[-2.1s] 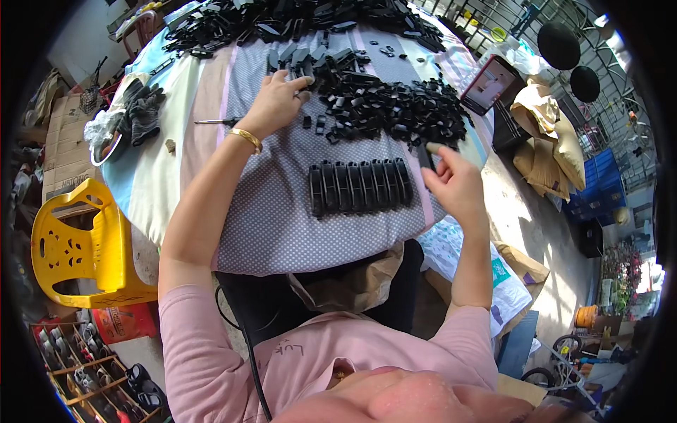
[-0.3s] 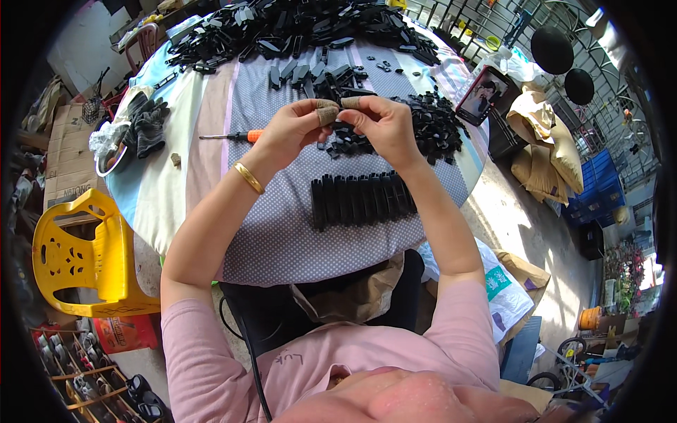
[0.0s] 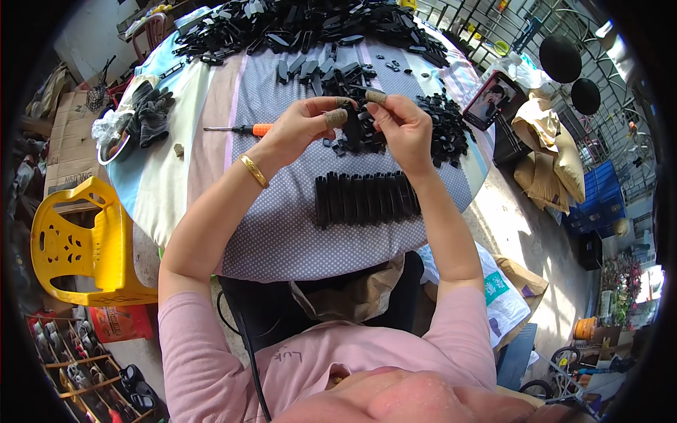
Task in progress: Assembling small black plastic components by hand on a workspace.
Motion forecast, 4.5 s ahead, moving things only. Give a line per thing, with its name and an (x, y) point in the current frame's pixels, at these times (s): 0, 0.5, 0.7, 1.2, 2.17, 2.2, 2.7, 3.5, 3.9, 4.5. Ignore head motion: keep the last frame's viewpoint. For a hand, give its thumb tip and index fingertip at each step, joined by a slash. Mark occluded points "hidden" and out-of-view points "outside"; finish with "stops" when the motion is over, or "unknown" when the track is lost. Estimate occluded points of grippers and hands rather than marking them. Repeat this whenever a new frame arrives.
long black plastic shell: (352, 125) (348, 136) (344, 135) (433, 167) (424, 191) stops
long black plastic shell: hidden hidden hidden hidden (305, 93) (307, 95) (331, 114) (353, 135) (364, 144) (365, 145)
left hand: (343, 117)/(350, 106) (341, 112)/(353, 108) (337, 109)/(348, 106) (311, 99)/(317, 87) (295, 77)/(308, 75) (297, 78)/(310, 76) (338, 116)/(343, 105) (350, 120)/(364, 116) (359, 130)/(369, 122) (359, 132)/(372, 126)
right hand: (365, 110)/(365, 101) (360, 119)/(364, 111) (350, 130)/(355, 117) (429, 165)/(433, 144) (410, 154)/(417, 152) (410, 154)/(416, 152) (422, 143)/(425, 143) (376, 123)/(373, 110) (376, 127)/(376, 120) (376, 132)/(376, 125)

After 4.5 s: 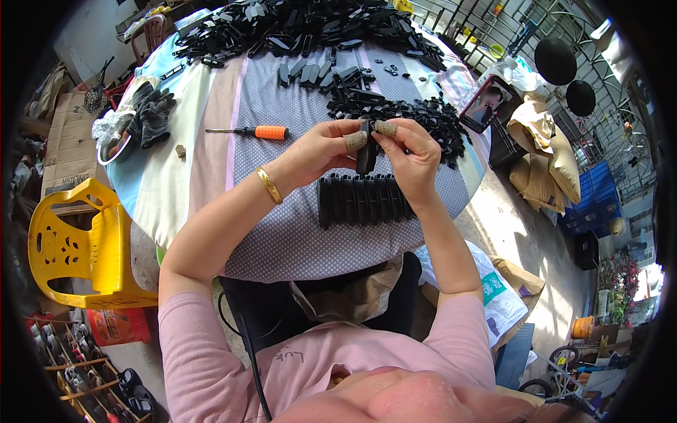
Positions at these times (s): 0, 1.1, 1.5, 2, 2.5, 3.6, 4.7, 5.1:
long black plastic shell: (366, 147) (429, 192) stops
long black plastic shell: hidden hidden (330, 98) (339, 125) (344, 116) (359, 139) (443, 191) (443, 191)
long black plastic shell: hidden hidden hidden hidden hidden hidden (362, 78) (341, 85)
left hand: (361, 134)/(372, 128) (330, 92)/(348, 82) (327, 89)/(334, 87) (340, 115)/(350, 103) (336, 99)/(359, 108) (365, 135)/(373, 122) (352, 102)/(350, 93) (326, 95)/(316, 82)
right hand: (377, 134)/(377, 127) (429, 188)/(432, 177) (423, 164)/(422, 155) (407, 142)/(407, 128) (362, 133)/(361, 123) (370, 149)/(378, 134) (426, 163)/(426, 156) (433, 149)/(433, 143)

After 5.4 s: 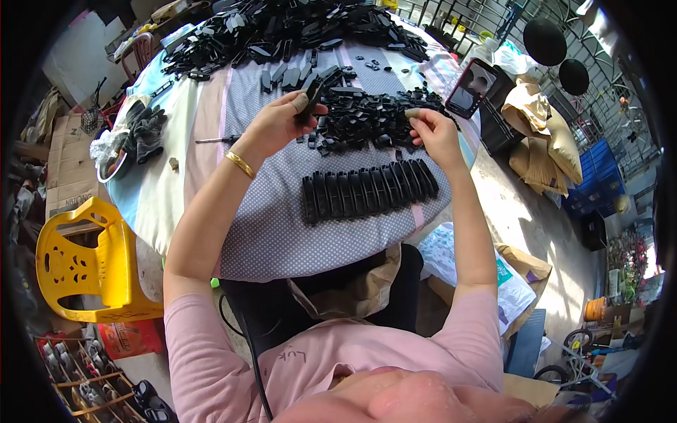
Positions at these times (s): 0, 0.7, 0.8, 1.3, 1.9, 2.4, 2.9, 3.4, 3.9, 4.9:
long black plastic shell: (311, 103) (320, 120) (326, 129) (331, 138) (334, 137) (285, 193) (294, 201) stops
long black plastic shell: hidden hidden hidden hidden hidden hidden hidden hidden (351, 91) (320, 130)
left hand: (304, 94)/(315, 97) (316, 115)/(323, 94) (324, 116)/(336, 98) (330, 126)/(343, 112) (327, 123)/(337, 115) (288, 184)/(288, 168) (296, 195)/(297, 173) (325, 97)/(329, 95) (343, 92)/(345, 84) (312, 129)/(320, 108)
right hand: (410, 121)/(405, 115) (361, 110)/(351, 99) (355, 113)/(346, 101) (344, 122)/(348, 113) (329, 152)/(339, 131) (381, 139)/(379, 127) (358, 139)/(361, 132) (353, 93)/(362, 91) (340, 120)/(352, 120) (330, 127)/(330, 118)

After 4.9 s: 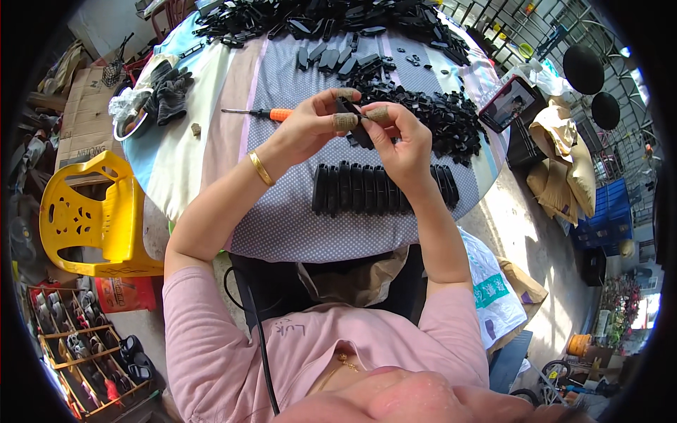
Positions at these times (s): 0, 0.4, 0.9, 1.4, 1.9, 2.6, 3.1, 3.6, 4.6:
long black plastic shell: (357, 122) (361, 143) (357, 140) (356, 139) (347, 137) (293, 175) (304, 180) (309, 191) (309, 191)
left hand: (348, 119)/(358, 98) (355, 122)/(374, 109) (352, 120)/(368, 106) (352, 116)/(371, 104) (344, 114)/(365, 104) (300, 157)/(310, 147) (305, 171)/(312, 152) (305, 151)/(313, 135) (358, 87)/(360, 68)
right hand: (367, 120)/(369, 112) (371, 122)/(376, 118) (367, 125)/(370, 116) (372, 122)/(374, 111) (362, 134)/(361, 121) (376, 139)/(376, 131) (375, 139)/(381, 136) (380, 138)/(377, 131) (381, 126)/(377, 114)

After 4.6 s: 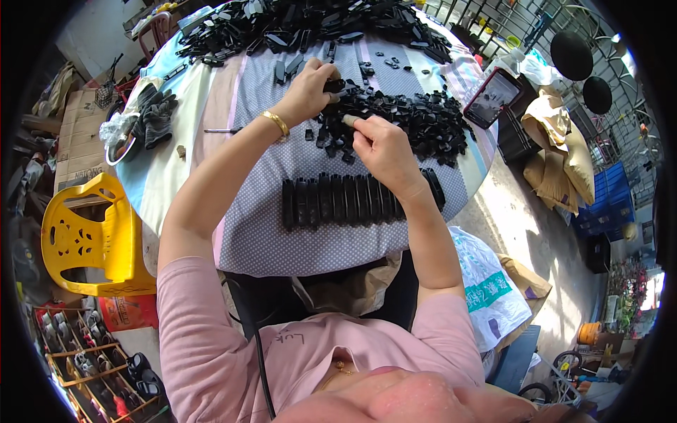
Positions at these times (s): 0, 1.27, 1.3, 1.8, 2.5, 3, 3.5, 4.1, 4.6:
long black plastic shell: (333, 86) (301, 149) (300, 148) (252, 176) (265, 207) stops
long black plastic shell: hidden hidden hidden hidden hidden (336, 73) (318, 136) (308, 141) (308, 143)
left hand: (332, 96)/(334, 77) (320, 137)/(331, 121) (319, 137)/(330, 121) (265, 162)/(273, 152) (302, 118)/(301, 107) (336, 83)/(325, 76) (340, 145)/(339, 121) stops
right hand: (355, 134)/(350, 122) (334, 143)/(339, 132) (331, 146)/(336, 134) (348, 149)/(351, 145) (344, 138)/(344, 128) (358, 121)/(363, 115) (348, 128)/(353, 123) (345, 137)/(347, 129) (341, 135)/(345, 126)

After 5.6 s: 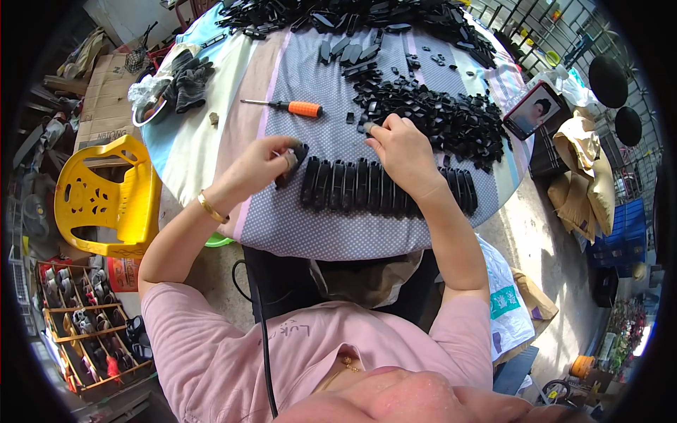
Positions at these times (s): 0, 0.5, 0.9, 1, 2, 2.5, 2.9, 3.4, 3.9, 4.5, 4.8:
long black plastic shell: (291, 166) (302, 184) stops
long black plastic shell: hidden hidden hidden (373, 58) (379, 126) (365, 131) (274, 151) (292, 184) stops
long black plastic shell: hidden hidden hidden hidden hidden hidden hidden hidden hidden (380, 106) (365, 132)
left hand: (292, 161)/(302, 149) (327, 101)/(323, 93) (367, 71)/(364, 64) (360, 72)/(359, 64) (388, 127)/(393, 123) (374, 128)/(373, 130) (280, 144)/(283, 133) (322, 96)/(317, 83) (384, 60)/(377, 53) (368, 114)/(378, 82) (367, 119)/(387, 122)
right hand: (370, 142)/(373, 133) (381, 132)/(385, 130) (397, 125)/(396, 116) (401, 120)/(401, 113) (397, 120)/(403, 114) (386, 137)/(384, 124) (390, 142)/(392, 134) (394, 131)/(386, 125) (379, 144)/(380, 132) (403, 108)/(402, 98) (387, 118)/(389, 108)

